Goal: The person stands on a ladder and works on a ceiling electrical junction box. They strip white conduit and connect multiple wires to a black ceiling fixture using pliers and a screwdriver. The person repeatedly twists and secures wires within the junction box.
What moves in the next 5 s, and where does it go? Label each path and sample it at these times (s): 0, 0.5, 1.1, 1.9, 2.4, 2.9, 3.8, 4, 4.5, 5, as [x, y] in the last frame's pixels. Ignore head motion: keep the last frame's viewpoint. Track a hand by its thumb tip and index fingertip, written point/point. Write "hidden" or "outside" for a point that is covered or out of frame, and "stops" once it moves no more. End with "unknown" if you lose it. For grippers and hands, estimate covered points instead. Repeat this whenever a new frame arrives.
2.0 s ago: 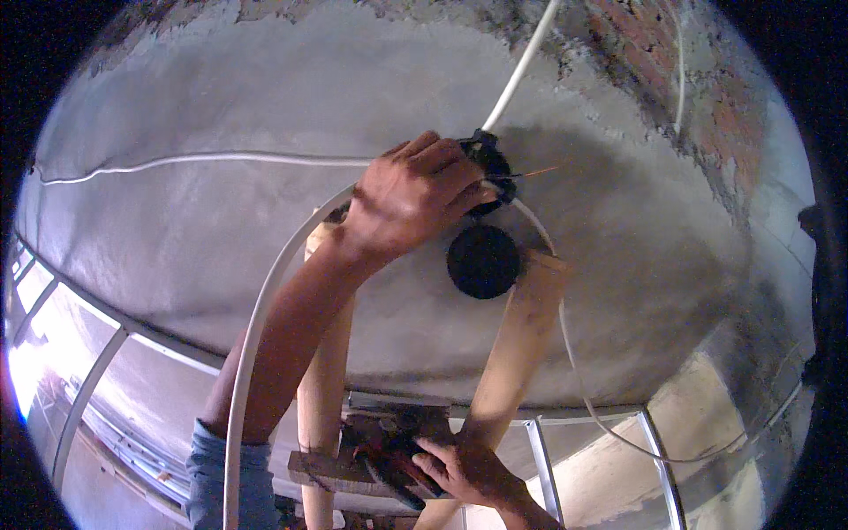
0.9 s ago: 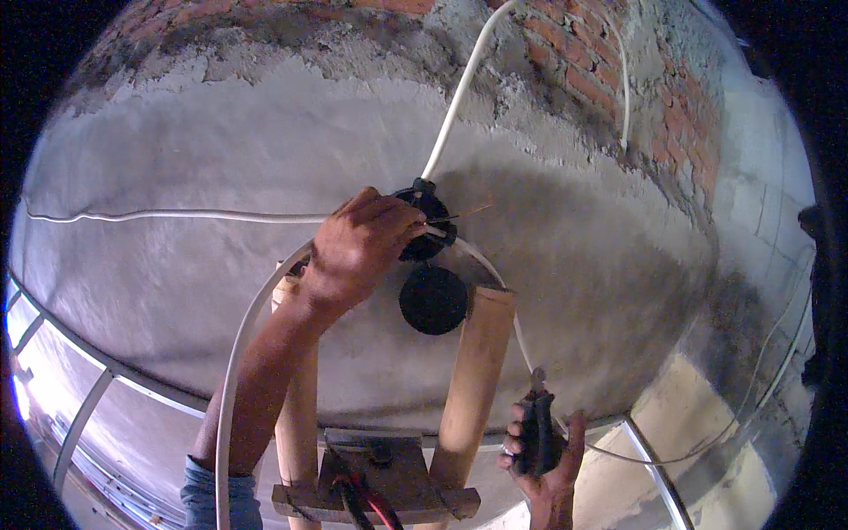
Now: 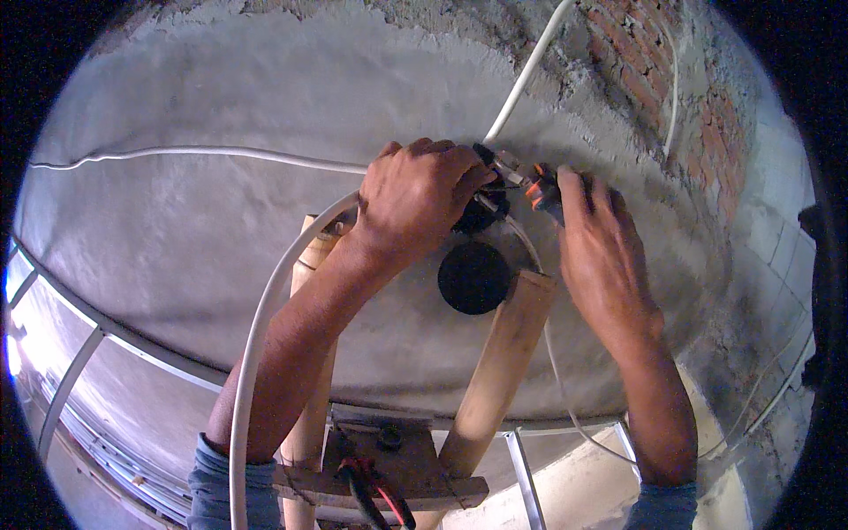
black and orange wire cutters: [535, 187] [542, 174] [423, 444] [426, 440] [430, 458] [382, 464] [426, 471] stops
red and black long-nose pliers: [363, 477] [363, 477] [363, 477] [363, 477] [363, 477] [363, 477] [363, 477] [363, 477] [363, 477] [416, 459]
roll of black electrical tape: [390, 436] [390, 436] [390, 436] [390, 436] [369, 431] [413, 408] [457, 402] [459, 395] [407, 403] [392, 373]
left hand: [486, 178]/[466, 174] [479, 186]/[466, 177] [395, 286]/[417, 264] [379, 361]/[391, 347] [357, 433]/[357, 425] [394, 402]/[389, 384] [437, 427]/[431, 418] [446, 423]/[437, 417] [399, 418]/[394, 407] [386, 399]/[380, 388]
right hand: [572, 218]/[568, 177] [568, 195]/[569, 162] [425, 469]/[432, 430] [433, 458]/[437, 436] [430, 474]/[436, 447] [380, 462]/[382, 465] [451, 419]/[458, 383] [455, 408]/[456, 373] [392, 524]/[384, 486] [436, 492]/[419, 449]

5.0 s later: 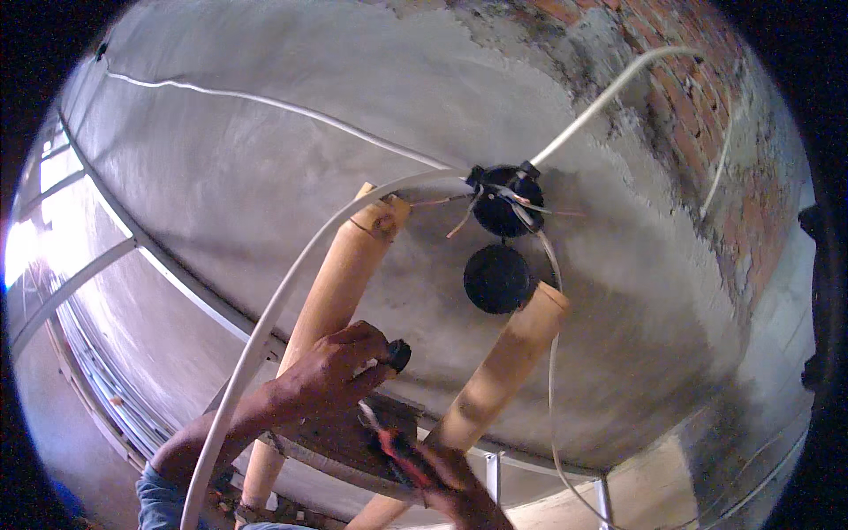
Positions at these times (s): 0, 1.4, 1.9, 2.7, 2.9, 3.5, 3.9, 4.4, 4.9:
red and black long-nose pliers: [394, 445] [606, 243] [606, 243] [597, 287] [574, 292] [598, 295] [579, 293] [571, 293] [536, 310]
roll of black electrical tape: [398, 355] [375, 426] stops
left hand: [384, 379]/[381, 367] [518, 214]/[526, 204] [523, 212]/[529, 202] [510, 213]/[523, 201] [510, 213]/[524, 201] [505, 220]/[520, 207] [505, 219]/[518, 206] [503, 219]/[518, 203] [492, 230]/[512, 205]
right hand: [402, 483]/[399, 437] [651, 283]/[647, 240] [653, 273]/[657, 237] [590, 330]/[603, 339] [575, 321]/[568, 347] [603, 342]/[594, 311] [575, 338]/[571, 317] [573, 340]/[562, 313] [527, 351]/[516, 342]

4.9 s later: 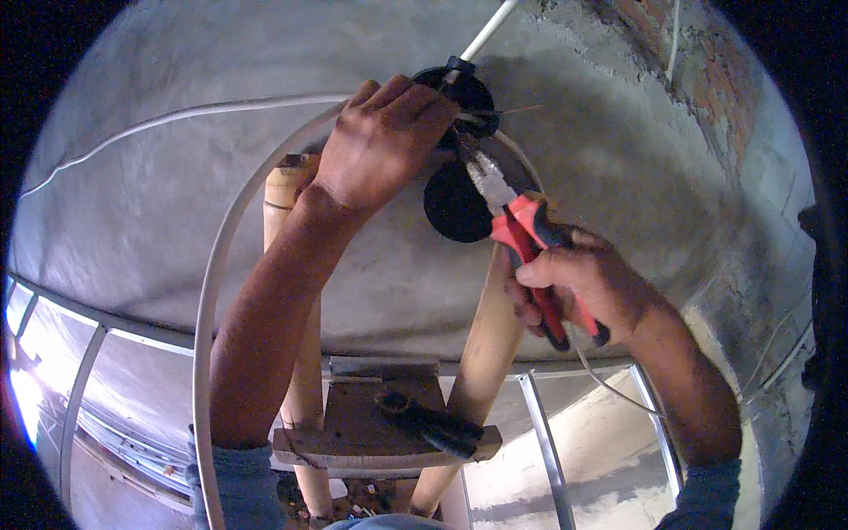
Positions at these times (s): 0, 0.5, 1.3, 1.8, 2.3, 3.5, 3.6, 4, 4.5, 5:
red and black long-nose pliers: [519, 224] [463, 233] [463, 224] [438, 324] [479, 256] [438, 248] [439, 243] [440, 241] [442, 240] [450, 257]
left hand: [437, 149]/[448, 113] [431, 124]/[448, 105] [413, 132]/[436, 104] [419, 136]/[427, 105] [405, 143]/[437, 119] [415, 139]/[447, 119] [416, 139]/[449, 119] [419, 138]/[450, 113] [415, 133]/[434, 114] [410, 125]/[435, 103]
right hand: [526, 275]/[508, 266] [485, 277]/[416, 246] [476, 253]/[416, 192] [428, 367]/[404, 327] [478, 314]/[455, 263] [416, 290]/[417, 260] [419, 286]/[417, 262] [416, 274]/[411, 253] [455, 280]/[400, 240] [429, 309]/[421, 265]

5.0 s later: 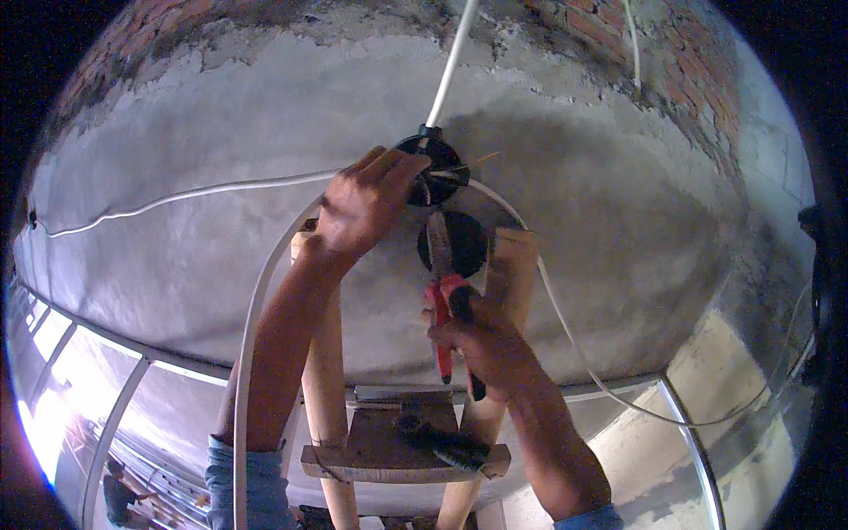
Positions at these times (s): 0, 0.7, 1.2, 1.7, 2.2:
red and black long-nose pliers: [448, 291] [475, 408] [435, 438] [408, 456] [485, 411]
left hand: [403, 184]/[421, 163] [519, 212]/[529, 197] [514, 228]/[522, 215] [433, 165]/[427, 147] [403, 411]/[416, 388]
right hand: [431, 336]/[426, 301] [468, 433]/[472, 407] [426, 455]/[429, 414] [423, 469]/[410, 438] [482, 434]/[477, 402]

